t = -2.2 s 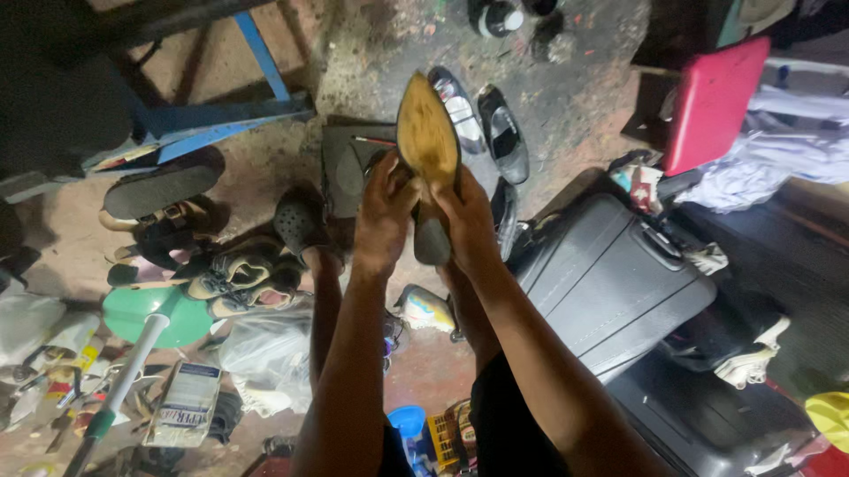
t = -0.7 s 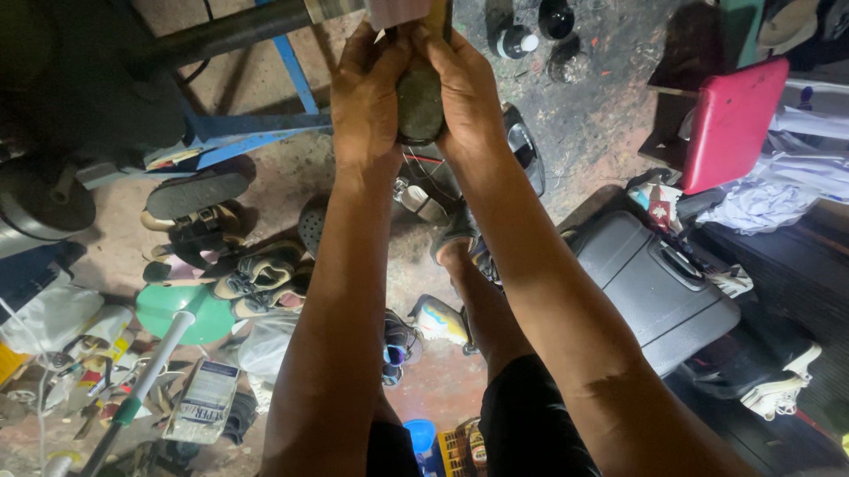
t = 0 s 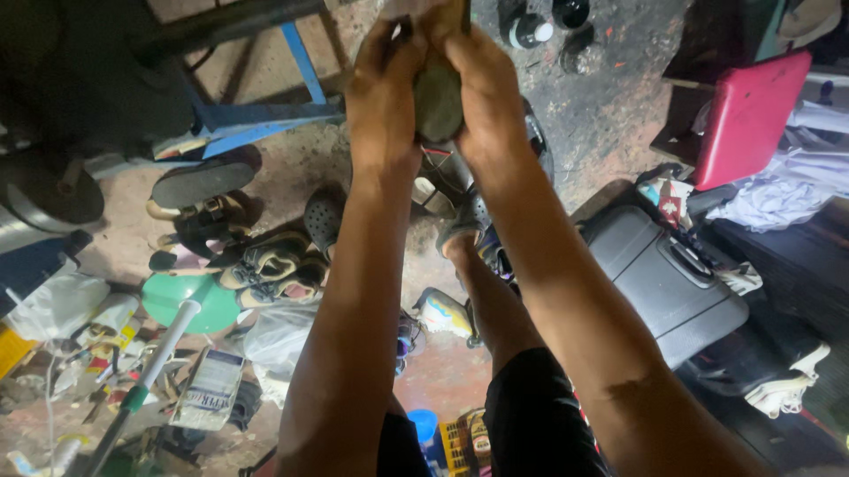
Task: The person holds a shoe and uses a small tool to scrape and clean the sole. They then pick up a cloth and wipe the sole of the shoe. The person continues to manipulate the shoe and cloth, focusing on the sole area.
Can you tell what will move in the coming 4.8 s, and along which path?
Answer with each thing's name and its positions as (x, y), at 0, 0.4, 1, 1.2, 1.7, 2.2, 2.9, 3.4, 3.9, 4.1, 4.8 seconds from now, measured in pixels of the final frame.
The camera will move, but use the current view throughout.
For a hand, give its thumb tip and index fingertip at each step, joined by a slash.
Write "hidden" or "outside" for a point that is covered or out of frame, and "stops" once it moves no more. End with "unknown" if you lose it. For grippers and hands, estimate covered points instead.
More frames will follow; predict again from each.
pointed heeled shoe with tan sole: (436, 53) (436, 66) (431, 61) (425, 71) (428, 61) (427, 70) (396, 65) (398, 59) (409, 66) (412, 68) (416, 73)
left hand: (414, 41)/(408, 12) (415, 64)/(404, 25) (398, 43)/outside (396, 56)/(363, 10) (395, 31)/outside (397, 59)/(378, 11) (365, 32)/(358, 20) (368, 30)/(363, 11) (375, 39)/(363, 2) (382, 48)/(363, 9) (386, 71)/(372, 16)
right hand: (447, 36)/(433, 21) (444, 58)/(432, 38) (436, 42)/(420, 16) (428, 62)/(413, 28) (430, 38)/(412, 14) (433, 57)/(422, 28) (410, 29)/(404, 42) (412, 27)/(406, 26) (418, 37)/(410, 27) (425, 51)/(411, 25) (426, 74)/(405, 32)

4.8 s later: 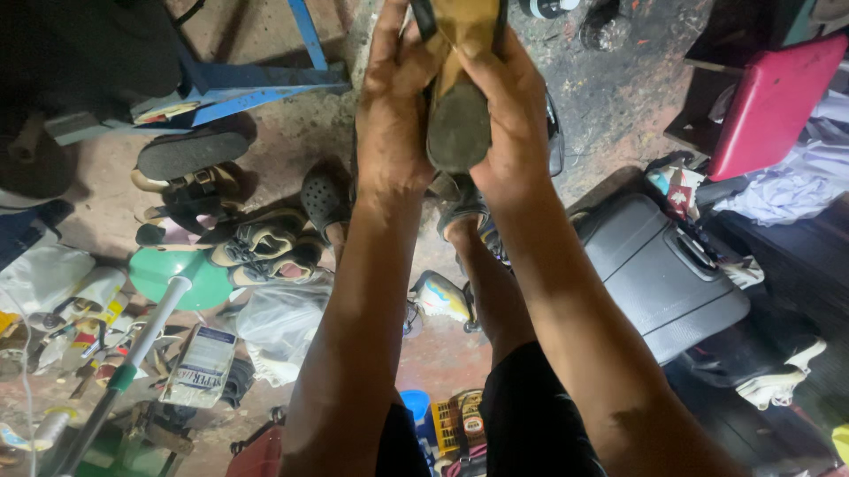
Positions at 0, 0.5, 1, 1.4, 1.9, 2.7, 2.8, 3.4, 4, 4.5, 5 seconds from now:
pointed heeled shoe with tan sole: (459, 56) (454, 54) (461, 61) (461, 70) (467, 58) (471, 54) (472, 62) (469, 94) (471, 73) (475, 117) (473, 112)
left hand: (426, 52)/outside (407, 4)/outside (420, 28)/outside (428, 52)/outside (423, 8)/outside outside (419, 17)/outside (418, 62)/(426, 13) (409, 21)/outside (403, 73)/(425, 42) (397, 35)/(436, 30)
right hand: (474, 59)/(451, 8) (462, 33)/(454, 2) (476, 49)/outside (478, 75)/(512, 4) (482, 34)/outside (491, 25)/(493, 29) (490, 34)/(491, 14) (486, 94)/(503, 31) (488, 36)/(482, 26) (492, 120)/(507, 56) (488, 95)/(491, 46)

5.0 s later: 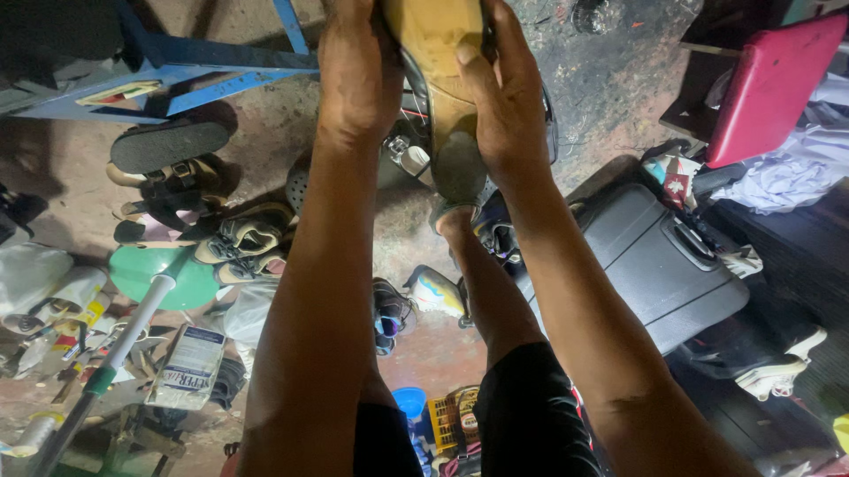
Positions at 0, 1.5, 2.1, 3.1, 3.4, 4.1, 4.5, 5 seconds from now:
pointed heeled shoe with tan sole: (448, 77) (456, 54) (462, 73) (432, 18) outside outside outside outside
right hand: (461, 53)/(463, 0) outside (485, 55)/outside (442, 33)/outside outside outside outside outside

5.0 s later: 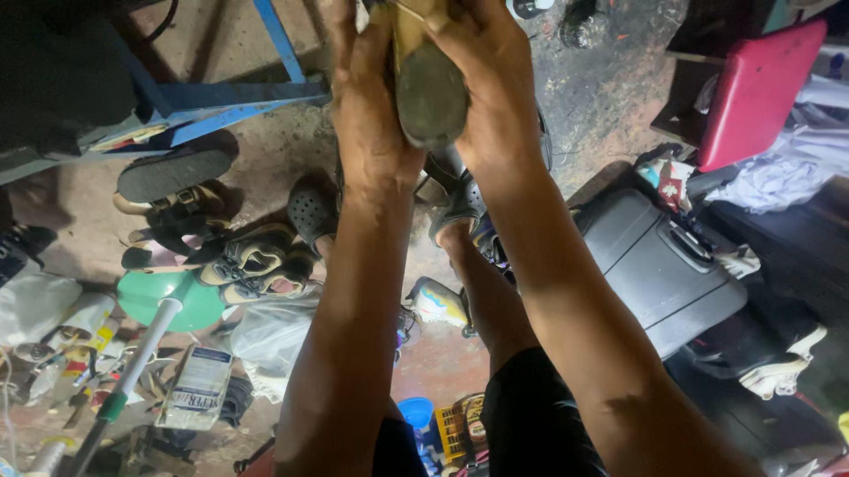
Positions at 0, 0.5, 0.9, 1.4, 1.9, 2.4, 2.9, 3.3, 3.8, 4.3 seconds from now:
pointed heeled shoe with tan sole: (424, 46) (427, 48) (415, 48) (414, 69) (430, 79) (418, 50) (437, 93) (433, 79) (450, 152) (440, 196)
left hand: (376, 23)/outside (377, 38)/outside (364, 17)/outside (371, 54)/outside (378, 57)/outside (365, 0)/outside (370, 48)/outside (361, 10)/outside (385, 150)/(389, 115) (420, 157)/(407, 136)
right hand: (442, 26)/outside (441, 45)/outside (426, 39)/outside (427, 78)/(431, 13) (442, 64)/(444, 14) (429, 18)/(431, 11) (453, 99)/(466, 44) (445, 64)/(449, 10) (468, 187)/(470, 151) (461, 228)/(461, 196)

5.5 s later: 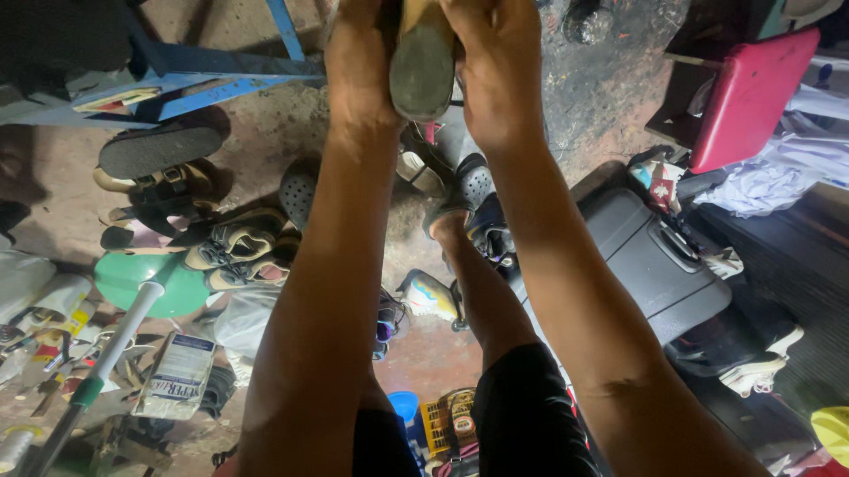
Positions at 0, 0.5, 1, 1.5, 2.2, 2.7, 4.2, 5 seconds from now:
pointed heeled shoe with tan sole: (423, 37) (423, 33) (440, 49) (422, 36) (430, 20) (429, 39) (372, 232) (390, 228)
camouflage-patterned piece of material: hidden hidden hidden hidden hidden hidden (364, 145) (363, 164)
right hand: outside/(447, 1) outside (460, 5)/(457, 2) outside outside (447, 13)/outside (367, 157)/(380, 141) (381, 170)/(376, 168)

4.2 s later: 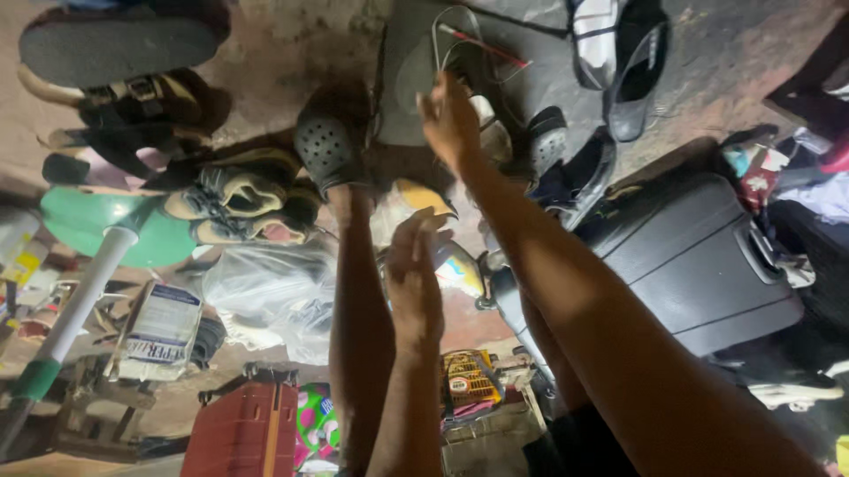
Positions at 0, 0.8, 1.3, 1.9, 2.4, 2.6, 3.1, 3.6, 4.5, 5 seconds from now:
pointed heeled shoe with tan sole: (418, 208) (439, 203) stops
camouflage-patterned piece of material: (417, 82) (430, 123) (520, 128) outside outside outside outside outside outside outside
left hand: (424, 232)/(431, 216) (396, 203)/(410, 191) (509, 157)/(506, 152) outside outside outside outside outside outside outside
right hand: (419, 100)/(439, 79) (453, 135)/(449, 134) (529, 179)/(541, 140) outside outside outside outside outside outside outside

